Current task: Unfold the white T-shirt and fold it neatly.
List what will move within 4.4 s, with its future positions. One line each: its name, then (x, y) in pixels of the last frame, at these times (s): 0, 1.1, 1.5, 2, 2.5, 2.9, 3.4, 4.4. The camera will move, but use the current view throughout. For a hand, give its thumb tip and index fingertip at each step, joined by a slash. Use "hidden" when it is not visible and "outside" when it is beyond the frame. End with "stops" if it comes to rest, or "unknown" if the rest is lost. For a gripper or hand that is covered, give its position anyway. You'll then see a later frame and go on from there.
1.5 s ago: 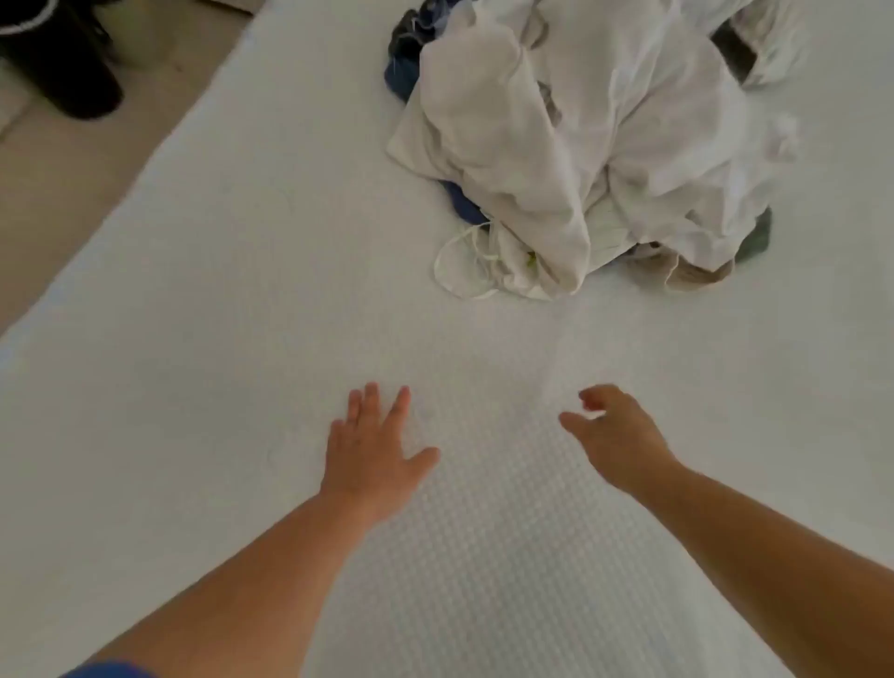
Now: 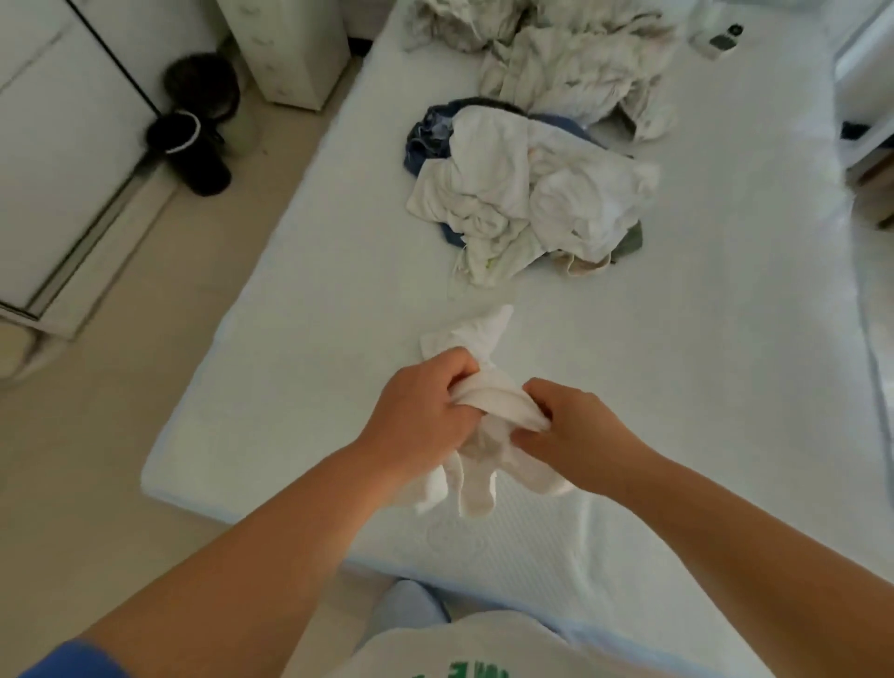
white T-shirt with cartoon print: (482, 426) (669, 544) (699, 567) outside outside (763, 567) (757, 478) (545, 313)
left hand: (477, 402)/(473, 398) (413, 350)/(443, 336) (520, 321)/(528, 314) outside outside outside outside outside
right hand: (507, 425)/(518, 424) outside outside outside outside outside outside (617, 326)/(614, 303)

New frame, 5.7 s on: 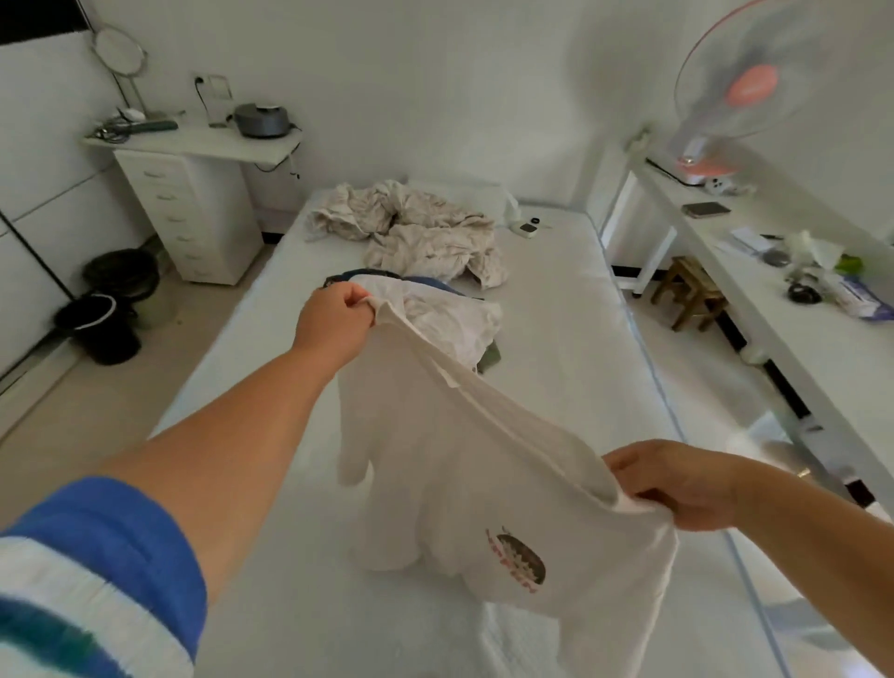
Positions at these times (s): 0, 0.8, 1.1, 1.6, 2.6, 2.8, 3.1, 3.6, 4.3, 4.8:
white T-shirt with cartoon print: (489, 489) (505, 530) (511, 528) (505, 504) (607, 486) (604, 522) (647, 524) (893, 441) (563, 470) (401, 511)
left hand: (368, 299)/(375, 306) (514, 460)/(515, 418) (513, 444)/(532, 443) (523, 416)/(512, 388) (554, 356)/(508, 349) (523, 379)/(522, 379) (616, 358)/(596, 364) outside (470, 388)/(466, 391) (284, 450)/(287, 452)
right hand: (597, 506)/(574, 508) (547, 449)/(551, 455) (546, 436)/(534, 450) (584, 424)/(585, 423) (855, 453)/(850, 477) (834, 514)/(853, 542) outside outside (539, 614)/(535, 627) (276, 626)/(276, 629)

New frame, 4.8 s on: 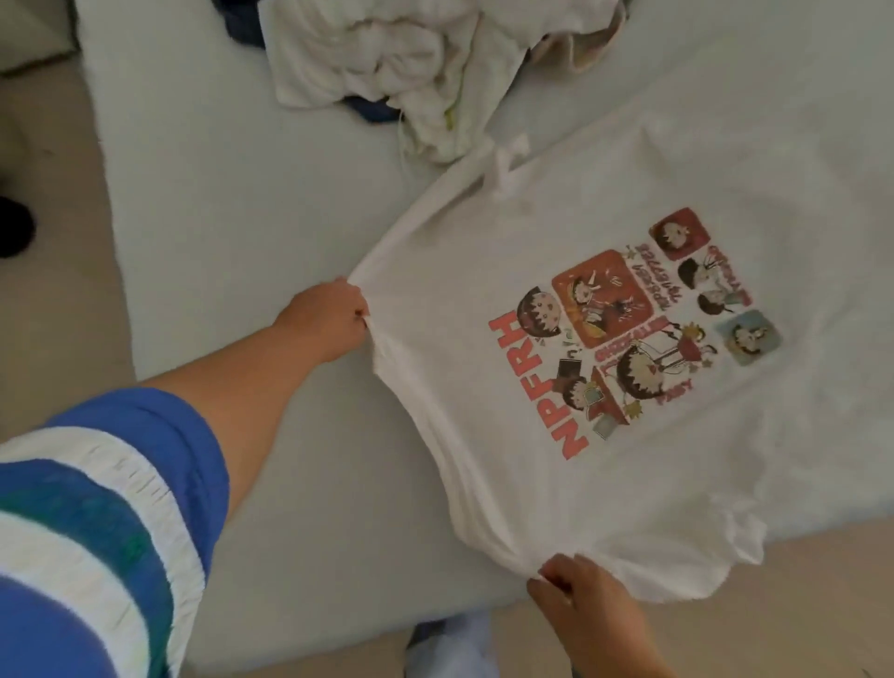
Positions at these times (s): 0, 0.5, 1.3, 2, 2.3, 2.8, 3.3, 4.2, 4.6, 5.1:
white T-shirt with cartoon print: (629, 343) (568, 349) (603, 383) (614, 428) (599, 433) (628, 411) (650, 346) (632, 352) (630, 353) (620, 337)
left hand: (362, 313)/(365, 312) (326, 361)/(331, 324) (538, 598)/(542, 612) (565, 611)/(558, 607) (568, 613)/(561, 608) (608, 651)/(607, 677) (761, 506)/(724, 475) (681, 524)/(672, 512) (697, 553)/(695, 543) (701, 370)/(673, 347)
right hand: (528, 578)/(542, 595) (460, 567)/(457, 562) (676, 582)/(693, 531) (707, 601)/(702, 613) (668, 586)/(677, 560) (761, 600)/(761, 586) outside outside outside outside

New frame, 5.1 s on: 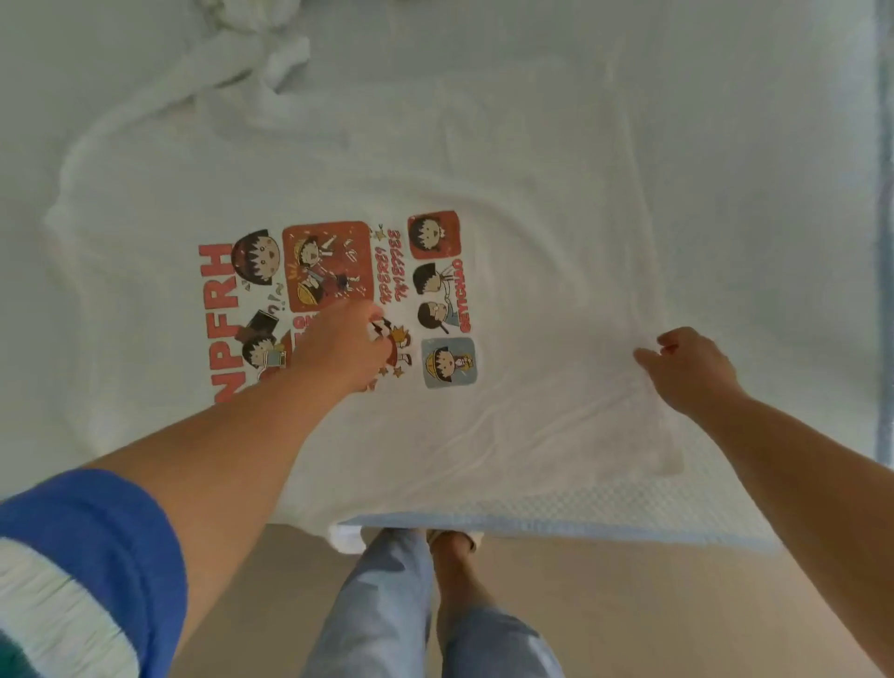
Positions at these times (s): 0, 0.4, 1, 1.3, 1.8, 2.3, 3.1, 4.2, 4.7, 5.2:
white T-shirt with cartoon print: (391, 294) (391, 294) (397, 270) (393, 271) (389, 257) (383, 253) (410, 265) (455, 271) (445, 265) (460, 275)
left hand: (383, 326)/(379, 298) (342, 197)/(339, 160) (269, 93)/(269, 60) (277, 83)/(274, 85) (285, 74)/(272, 76) (268, 61)/(259, 55) (467, 189)/(456, 132) (622, 176)/(627, 174) (626, 163)/(628, 155) (620, 147)/(633, 120)
right hand: (631, 342)/(654, 332) (530, 198)/(550, 159) (568, 55)/(598, 47) (569, 52)/(595, 60) (583, 33)/(587, 16) (567, 1)/outside (622, 182)/(615, 183) (644, 255)/(659, 280) (640, 334)/(638, 339) (660, 305)/(681, 298)

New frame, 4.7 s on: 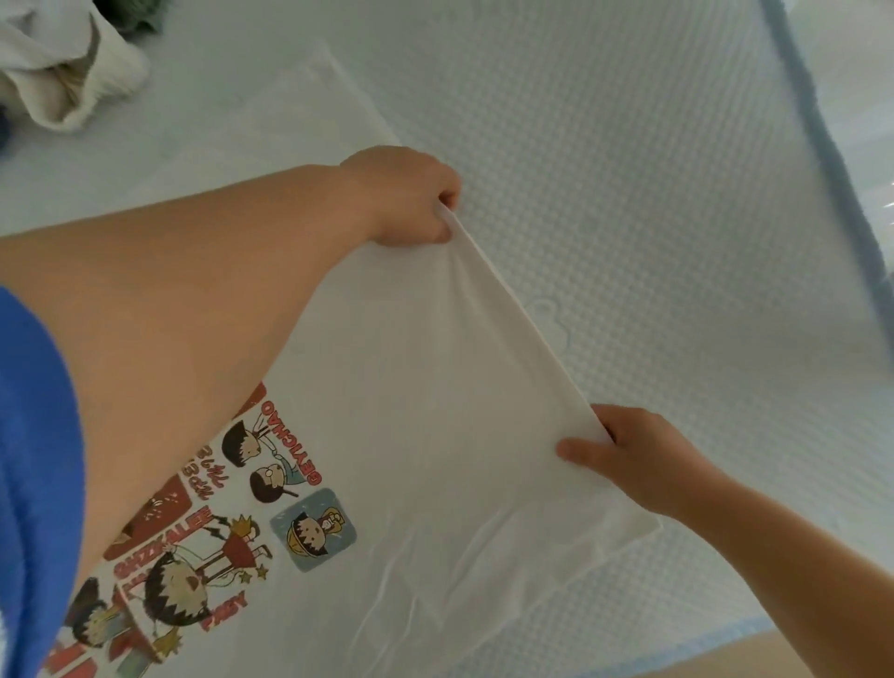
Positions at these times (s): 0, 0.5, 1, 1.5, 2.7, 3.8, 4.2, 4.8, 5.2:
white T-shirt with cartoon print: (307, 412) (326, 417) (268, 396) (250, 393) (199, 515) (208, 562) (180, 576) (46, 660) (66, 664)
left hand: (446, 224)/(443, 214) (423, 213)/(426, 167) (229, 192)/(170, 154) (174, 219)/(143, 229) (46, 513)/(16, 484) (95, 590)/(108, 558) outside/(15, 646) outside outside
right hand: (555, 441)/(558, 439) (564, 396)/(593, 362) (386, 145)/(404, 140) (319, 76)/(334, 71) (428, 213)/(430, 204) (391, 324)/(369, 294) outside/(103, 475) outside (70, 619)/(71, 621)

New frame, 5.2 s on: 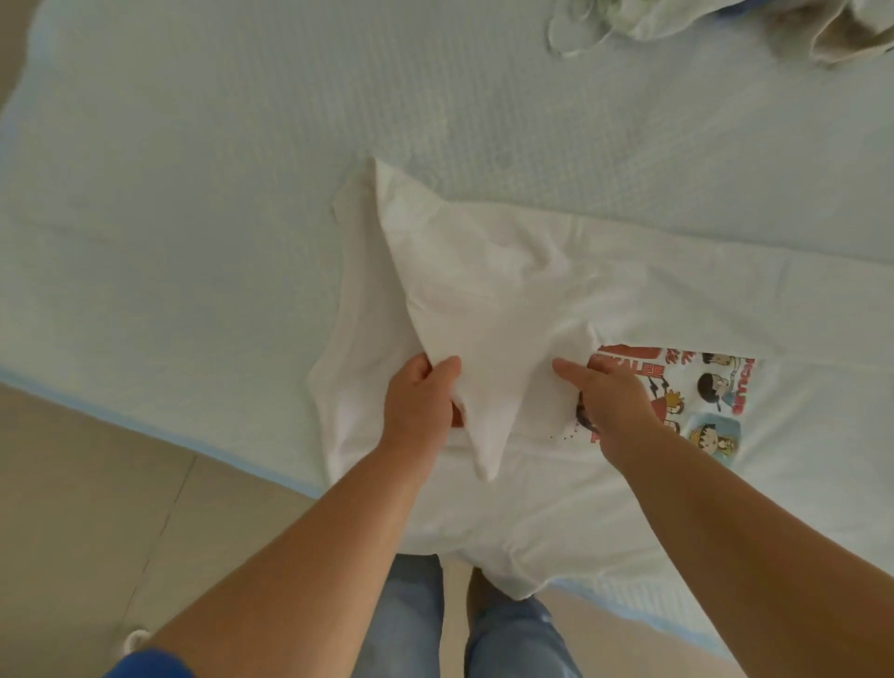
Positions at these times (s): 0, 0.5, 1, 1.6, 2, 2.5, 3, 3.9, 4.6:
white T-shirt with cartoon print: (615, 398) (624, 395) (641, 395) (631, 394) (629, 390) (634, 397) (596, 378) (580, 357) (590, 388)
left hand: (455, 361)/(463, 366) (471, 385)/(471, 388) (456, 299)/(477, 307) (435, 283)/(382, 294) (428, 334)/(425, 335) (417, 305)/(393, 317) (386, 174)/(372, 194) (363, 160)/(343, 166) (422, 244)/(410, 202)
right hand: (552, 361)/(558, 364) (559, 391)/(563, 389) (620, 284)/(609, 304) (586, 312)/(603, 291) (604, 323)/(601, 332) (608, 320)/(604, 299) (534, 233)/(538, 220) (521, 192)/(520, 179) (498, 319)/(510, 268)

